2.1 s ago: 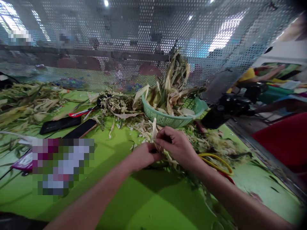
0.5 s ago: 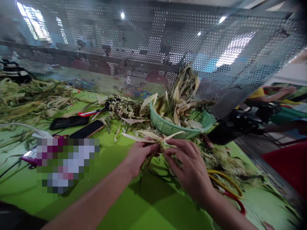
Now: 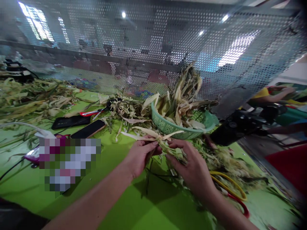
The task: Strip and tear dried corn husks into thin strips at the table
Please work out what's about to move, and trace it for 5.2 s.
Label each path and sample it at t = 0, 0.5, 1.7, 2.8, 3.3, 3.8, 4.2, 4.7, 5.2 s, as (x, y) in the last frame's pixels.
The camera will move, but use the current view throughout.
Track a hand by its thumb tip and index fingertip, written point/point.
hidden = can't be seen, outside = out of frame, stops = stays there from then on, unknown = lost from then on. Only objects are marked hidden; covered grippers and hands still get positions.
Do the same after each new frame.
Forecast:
knotted pale corn husk strips: (160, 141) (160, 142) (147, 131) (153, 140) (155, 137) (151, 134) (155, 137) (158, 139) (152, 138)
left hand: (160, 143)/(158, 139) (161, 144)/(157, 142) (148, 131)/(148, 128) (157, 144)/(156, 145) (158, 140)/(159, 133) (152, 135)/(152, 132) (157, 138)/(157, 135) (161, 140)/(159, 137) (153, 136)/(151, 140)
right hand: (169, 154)/(170, 150) (168, 155)/(167, 149) (164, 171)/(168, 173) (153, 148)/(148, 149) (161, 141)/(163, 140) (161, 147)/(150, 143) (158, 145)/(155, 144) (163, 139)/(163, 139) (160, 139)/(157, 138)

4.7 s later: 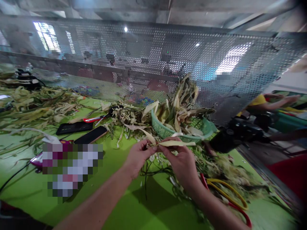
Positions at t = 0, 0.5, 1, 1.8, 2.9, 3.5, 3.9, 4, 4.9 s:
left hand: (161, 147)/(159, 144) (153, 143)/(151, 146) (158, 154)/(162, 154) (162, 152)/(167, 150) (157, 147)/(161, 150) (161, 152)/(162, 154) (158, 150)/(153, 146) (158, 150)/(150, 145) (157, 148)/(152, 142)
right hand: (162, 145)/(163, 145) (159, 146)/(157, 144) (161, 147)/(159, 147) (162, 146)/(162, 145) (165, 142)/(164, 141) (157, 155)/(151, 150) (159, 149)/(157, 149) (160, 147)/(159, 148) (165, 145)/(166, 153)

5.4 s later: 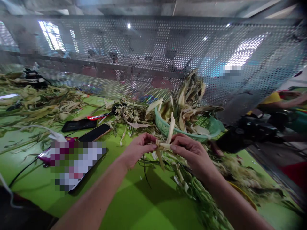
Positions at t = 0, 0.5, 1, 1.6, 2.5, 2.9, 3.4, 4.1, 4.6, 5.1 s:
knotted pale corn husk strips: (161, 146) (161, 148) (162, 147) (168, 146) (162, 143) (161, 142) (165, 148) (158, 139) (158, 140) (164, 145)
left hand: (159, 146)/(156, 141) (160, 150)/(158, 144) (161, 148)/(158, 145) (162, 147)/(161, 146) (160, 146)/(160, 155) (160, 144)/(158, 148) (163, 152)/(166, 157) (159, 143)/(159, 142) (157, 144)/(156, 144) (167, 149)/(166, 153)
right hand: (171, 145)/(176, 156) (162, 147)/(167, 153) (166, 143)/(169, 146) (161, 149)/(162, 143) (164, 149)/(164, 140) (171, 141)/(171, 137) (167, 142)/(165, 146) (174, 139)/(174, 140) (173, 139)/(175, 145) (168, 141)/(165, 143)

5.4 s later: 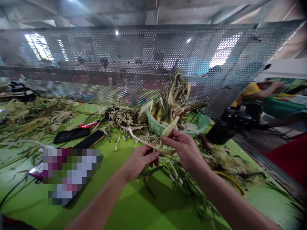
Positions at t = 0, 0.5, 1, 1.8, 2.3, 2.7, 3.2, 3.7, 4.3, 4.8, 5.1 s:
knotted pale corn husk strips: (160, 149) (143, 136) (147, 139) (138, 132) (129, 127) (146, 138) (144, 137) (140, 136) (153, 144) (156, 146) (156, 146)
left hand: (161, 152)/(161, 154) (143, 137)/(144, 135) (146, 140)/(149, 140) (137, 133)/(140, 132) (128, 128)/(130, 126) (145, 137)/(146, 136) (144, 136)/(145, 139) (139, 134)/(140, 136) (153, 144)/(154, 145) (158, 146)/(158, 151) (156, 147)/(158, 148)
right hand: (162, 137)/(162, 137) (160, 141)/(159, 134) (154, 144)/(152, 141) (150, 146)/(147, 147) (156, 147)/(153, 141) (150, 148)/(152, 150) (151, 147)/(152, 149) (156, 147)/(158, 150) (158, 138)/(156, 141) (161, 136)/(161, 138) (166, 134)/(167, 134)

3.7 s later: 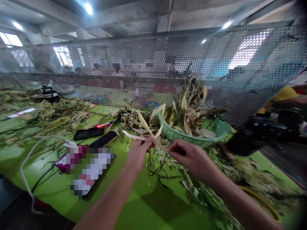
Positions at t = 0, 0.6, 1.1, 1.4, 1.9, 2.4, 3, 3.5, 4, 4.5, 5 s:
knotted pale corn husk strips: (153, 139) (167, 149) (170, 151) (170, 151) (174, 156) (164, 143) (173, 144) (171, 148) (172, 148) (169, 148) (162, 149)
left hand: (153, 137)/(153, 140) (168, 148)/(168, 150) (173, 151)/(173, 157) (171, 152)/(172, 153) (179, 160)/(179, 163) (159, 141)/(162, 136) (151, 136)/(155, 128) (168, 151)/(167, 152) (166, 153)/(169, 153) (170, 150)/(169, 148) (163, 146)/(163, 148)
right hand: (170, 152)/(172, 155) (173, 143)/(170, 146) (175, 141)/(176, 144) (181, 140)/(182, 139) (175, 142)/(179, 149) (176, 143)/(179, 137) (173, 144)/(171, 146) (170, 150)/(168, 149) (171, 147)/(175, 152) (170, 151)/(166, 147) (167, 150)/(171, 158)

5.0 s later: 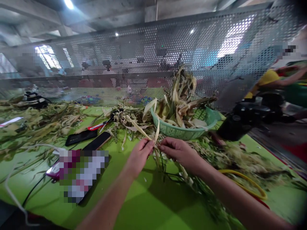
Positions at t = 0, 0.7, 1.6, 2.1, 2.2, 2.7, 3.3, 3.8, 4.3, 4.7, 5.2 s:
knotted pale corn husk strips: (154, 144) (155, 146) (152, 143) (150, 143) (149, 143) (159, 148) (162, 150) (156, 146) (151, 144) (153, 144) (150, 144)
left hand: (154, 141)/(155, 143) (156, 143)/(158, 145) (152, 139)/(156, 140) (149, 138)/(151, 140) (150, 138)/(152, 140) (163, 149)/(168, 145) (166, 151)/(171, 153) (158, 143)/(162, 145) (151, 138)/(152, 143) (155, 143)/(154, 144) (152, 141)/(150, 143)
right hand: (159, 145)/(164, 152) (161, 145)/(161, 148) (158, 146)/(161, 151) (159, 146)/(164, 152) (159, 147)/(165, 152) (161, 143)/(161, 143) (160, 146)/(163, 145) (161, 139)/(161, 140) (158, 147)/(161, 152) (160, 145)/(163, 148) (156, 148)/(160, 150)

